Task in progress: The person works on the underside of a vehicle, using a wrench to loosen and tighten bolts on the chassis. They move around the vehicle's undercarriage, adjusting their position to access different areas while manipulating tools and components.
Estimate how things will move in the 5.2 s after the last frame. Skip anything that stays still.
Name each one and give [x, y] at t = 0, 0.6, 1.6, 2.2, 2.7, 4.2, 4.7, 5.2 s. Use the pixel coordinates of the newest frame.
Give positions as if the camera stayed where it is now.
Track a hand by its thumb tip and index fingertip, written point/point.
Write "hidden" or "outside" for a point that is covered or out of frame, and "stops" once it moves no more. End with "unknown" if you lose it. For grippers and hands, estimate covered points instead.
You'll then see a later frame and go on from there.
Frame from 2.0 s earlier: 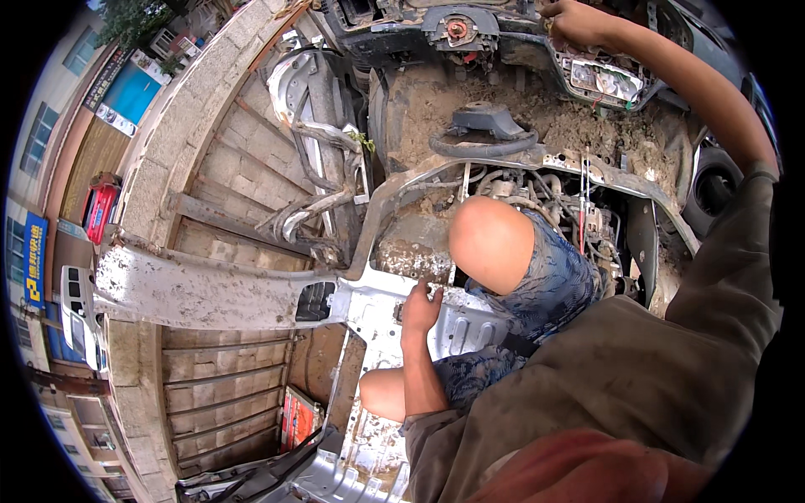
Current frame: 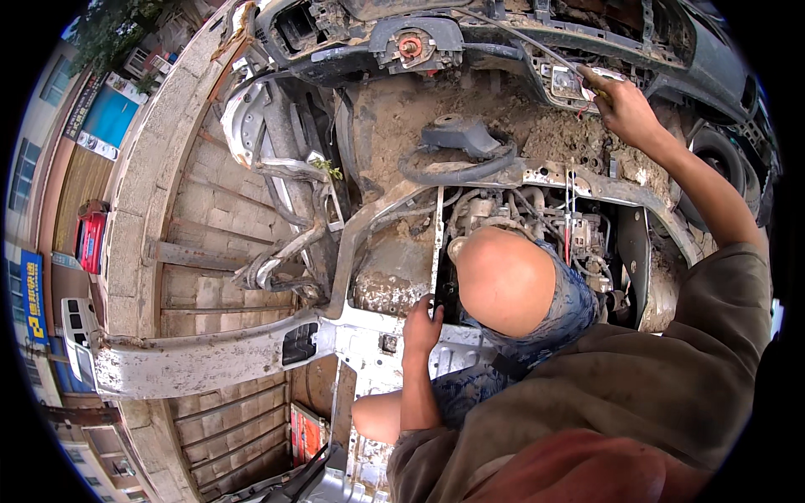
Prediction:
long yellow-handled screwdriver: [551, 54] [549, 55] [557, 64] [569, 87] [614, 169] hidden hidden hidden
clear plastic gauge cover: hidden hidden [453, 4] [453, 4] outside [397, 273] [397, 272] [397, 265]
left hand: [440, 307]/[431, 297] [449, 313]/[440, 299] [421, 326]/[411, 317] [439, 126]/[428, 103] [451, 29]/outside [392, 291]/[385, 283] [400, 290]/[393, 282] [423, 307]/[420, 296]
right hand: [601, 100]/[581, 67] [587, 108]/[610, 122] [602, 126]/[607, 112] [613, 158]/[620, 141] [637, 229]/[641, 211] [584, 11]/outside outside outside

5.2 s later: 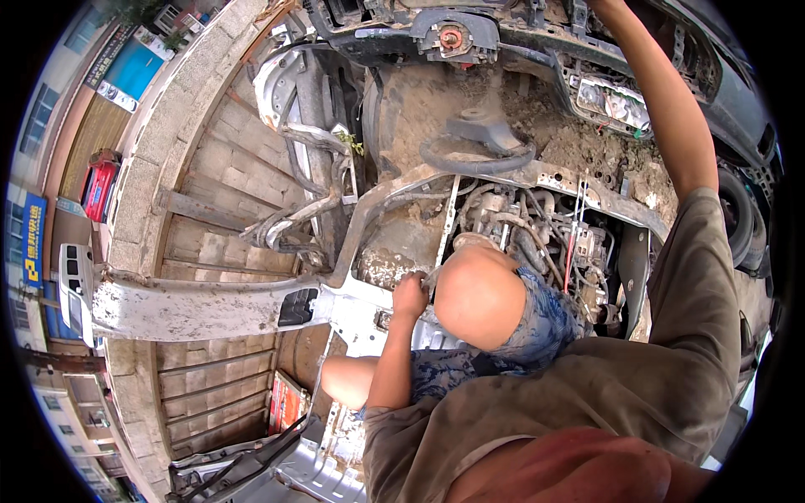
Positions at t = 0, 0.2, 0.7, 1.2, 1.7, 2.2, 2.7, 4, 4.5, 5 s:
long yellow-handled screwdriver: hidden hidden [700, 120] [638, 265] [635, 258] [624, 264] [614, 273] [591, 280] [618, 249] hidden
left hand: [425, 287]/[424, 276] [424, 280]/[424, 267] [500, 33]/[499, 17] [506, 29]/[503, 12] [503, 34]/[500, 23] [491, 18]/[500, 14] [496, 23]/[496, 14] [504, 25]/[504, 12] [415, 74]/[400, 69] [419, 429]/[407, 429]
right hand: outside outside [730, 121]/[723, 123] [655, 239]/[656, 247] [626, 244]/[633, 249] [612, 259]/[620, 262] [602, 266]/[611, 267] [583, 277]/[592, 273] [595, 257]/[603, 256] [452, 237]/[457, 212]

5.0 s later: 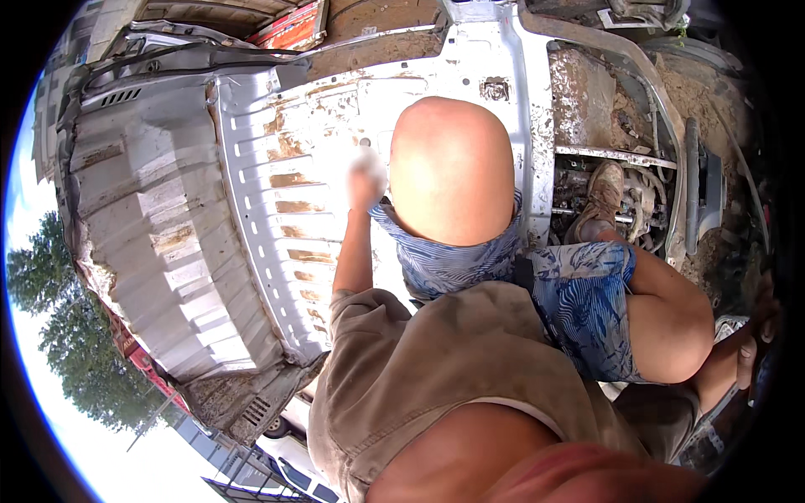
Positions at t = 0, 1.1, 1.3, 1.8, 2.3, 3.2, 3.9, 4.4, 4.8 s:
red and black screwdriver: hidden [458, 149] [448, 143] [597, 146] hidden hidden hidden hidden hidden
left hand: [378, 177]/[371, 166] [416, 214]/[409, 211] [448, 155]/[436, 149] [436, 98]/[431, 90] unknown
right hand: [712, 277]/[733, 294] [515, 211]/[507, 208] [507, 208]/[498, 205] [615, 167]/[615, 160] unknown

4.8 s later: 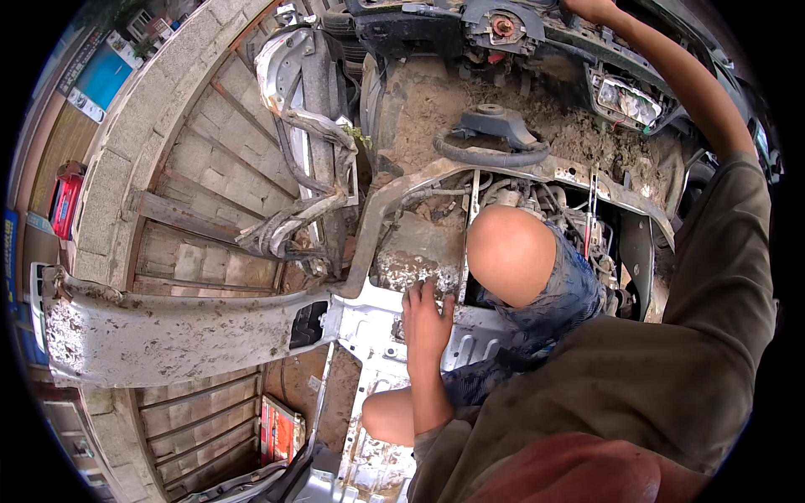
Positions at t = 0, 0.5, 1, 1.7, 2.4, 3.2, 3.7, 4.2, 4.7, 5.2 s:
red and black screwdriver: hidden hidden hidden hidden hidden [572, 9] [598, 11] [550, 93] [444, 242] [346, 412]
left hand: [449, 298]/[431, 280] [463, 296]/[445, 275] [459, 300]/[440, 281] [458, 298]/[438, 279] [459, 297]/[440, 277] [458, 299]/[439, 279] [459, 294]/[439, 275] [487, 310]/[470, 289] [446, 269]/[455, 244] [369, 401]/[370, 401]
right hand: [565, 2]/[568, 2] [561, 6]/[568, 7] [559, 4]/[563, 3] [561, 5]/[562, 2] [568, 9]/[563, 2] [572, 12]/[575, 10] [597, 11]/[585, 3] [602, 12]/[592, 4] [482, 221]/[459, 221] [475, 384]/[468, 378]

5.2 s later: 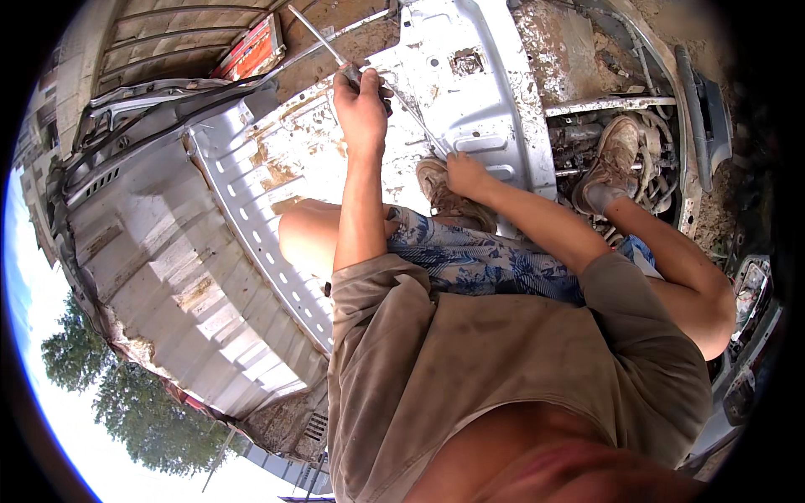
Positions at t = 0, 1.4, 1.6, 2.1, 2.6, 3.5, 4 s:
red and black screwdriver: [336, 55] outside outside outside [507, 22] [536, 56] [537, 71]
left hand: [371, 71]/[371, 72] [479, 23]/[475, 7] [471, 28]/[468, 13] [477, 31]/[472, 15] [512, 59]/[508, 40] [530, 89]/[532, 69] [526, 107]/[528, 91]

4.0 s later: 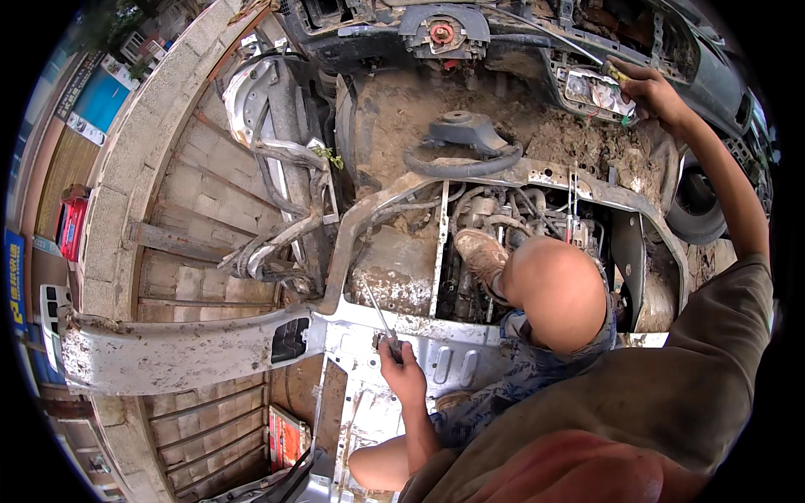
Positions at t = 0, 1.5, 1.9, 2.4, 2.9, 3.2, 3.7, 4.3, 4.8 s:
long yellow-handled screwdriver: [572, 45] [531, 72] [547, 74] [582, 42] [571, 56] [557, 51] [552, 58] [560, 41] [580, 30]
red and black screwdriver: [386, 327] [362, 283] [353, 312] [355, 297] [348, 328] [340, 323] [349, 298] [367, 295] [368, 280]
left hand: [406, 345]/[398, 338] [382, 305]/[373, 298] [381, 323]/[372, 319] [376, 312]/[368, 306] [374, 339]/[364, 329] [364, 334]/[355, 326] [371, 312]/[362, 307] [383, 311]/[374, 304] [384, 303]/[374, 296]
right hand: [622, 88]/[606, 61] [534, 122]/[543, 124] [581, 136]/[586, 128] [627, 92]/[617, 66] [598, 103]/[595, 76] [591, 109]/[591, 82] [601, 110]/[601, 77] [605, 74]/[608, 63] [632, 79]/[628, 54]

